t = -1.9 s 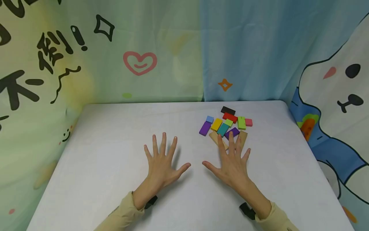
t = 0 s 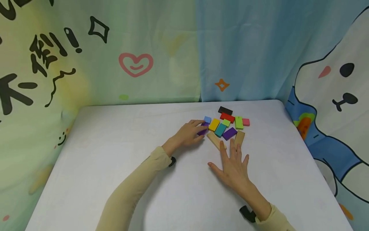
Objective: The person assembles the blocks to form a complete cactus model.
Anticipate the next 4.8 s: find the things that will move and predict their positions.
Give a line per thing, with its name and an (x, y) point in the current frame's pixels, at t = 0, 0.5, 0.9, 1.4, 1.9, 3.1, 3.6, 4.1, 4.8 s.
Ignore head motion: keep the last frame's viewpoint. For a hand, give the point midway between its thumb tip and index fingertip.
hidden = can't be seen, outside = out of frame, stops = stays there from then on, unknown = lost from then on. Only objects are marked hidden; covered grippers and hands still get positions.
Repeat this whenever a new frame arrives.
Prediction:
wooden plank: (216, 141) (218, 144) (217, 145) (217, 146) (216, 147) (192, 168) (188, 163) stops
wooden plank: (239, 139) (239, 139) (239, 139) (239, 139) (239, 139) (239, 139) (239, 139) (239, 148) (231, 158)
left hand: (210, 131) (216, 141) (216, 141) (216, 141) (220, 143) (197, 161) (219, 156) (240, 155) (235, 152)
right hand: (218, 152) (223, 147) (230, 134) (231, 126) (231, 126) unknown

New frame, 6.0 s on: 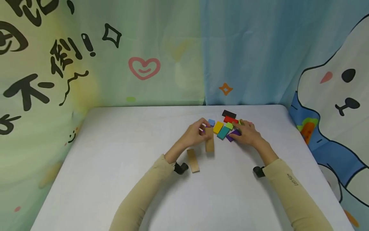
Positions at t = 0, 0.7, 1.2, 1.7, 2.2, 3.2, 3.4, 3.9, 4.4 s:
wooden plank: (193, 160) (193, 160) (193, 160) (194, 163) (192, 167) (185, 166) stops
wooden plank: (209, 140) (188, 139) (189, 140) (189, 141) (193, 144) stops
small lime green square block: (229, 126) (229, 126) (229, 126) (229, 126) (229, 126) (229, 125) (229, 125) (229, 127) (199, 129)
left hand: (213, 132) (190, 132) (191, 134) (195, 146) (197, 149) (198, 156) stops
right hand: (235, 129) (235, 129) (235, 129) (235, 129) (235, 129) (234, 126) (234, 125) (231, 126) (204, 126)

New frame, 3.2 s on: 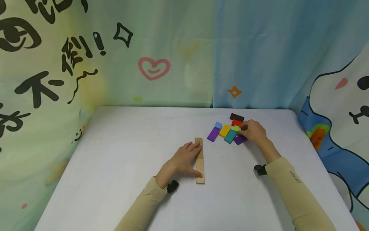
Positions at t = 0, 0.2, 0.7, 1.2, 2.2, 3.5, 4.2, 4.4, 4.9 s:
small lime green square block: (237, 128) (237, 129) (237, 130) (207, 131) (198, 135) stops
yellow rectangular block: (225, 131) (225, 131) (225, 131) (225, 131) (225, 131) (225, 131) (224, 127) (212, 122) (198, 126)
right hand: (242, 129) (242, 128) (239, 129) (211, 128) (203, 133) (227, 129) (227, 122) (216, 118) (202, 122)

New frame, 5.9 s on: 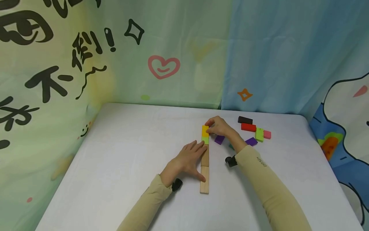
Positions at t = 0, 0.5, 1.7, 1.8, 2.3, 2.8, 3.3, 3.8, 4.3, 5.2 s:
wooden plank: (205, 180) (205, 187) (205, 193) stops
wooden plank: (205, 155) (205, 162) (205, 167) stops
small lime green square block: (205, 141) (205, 146) (207, 150) stops
red rectangular block: (248, 127) (248, 127) (247, 126) (247, 126) (245, 118) (209, 125) (205, 127) stops
small pink square block: (267, 134) (267, 134) (267, 134) (267, 134) (267, 134) (267, 134) (267, 134) (267, 134) (253, 127) (228, 115)
right hand: (209, 128) (209, 133) (252, 128) (252, 129) (247, 117) (215, 120) (209, 123) (218, 116) unknown

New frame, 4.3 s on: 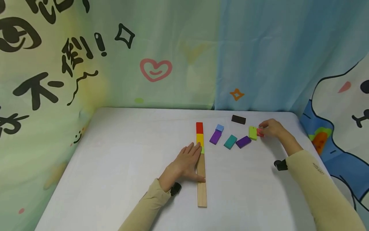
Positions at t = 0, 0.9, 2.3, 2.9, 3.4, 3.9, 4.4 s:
small pink square block: (246, 126) (221, 115) (199, 120) stops
teal rectangular block: (230, 142) (230, 142) (230, 142) (230, 142) (230, 142) (226, 146) (213, 156)

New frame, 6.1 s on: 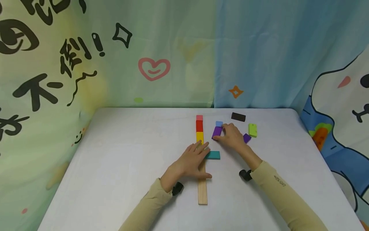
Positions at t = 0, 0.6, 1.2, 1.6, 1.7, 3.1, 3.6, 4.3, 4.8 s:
purple rectangular block: (217, 133) (217, 133) (214, 135) (218, 140) (218, 140) (218, 144) stops
right hand: (222, 132) (221, 133) (220, 132) (222, 137) (222, 137) (222, 141) (222, 141) (220, 144) (219, 143)

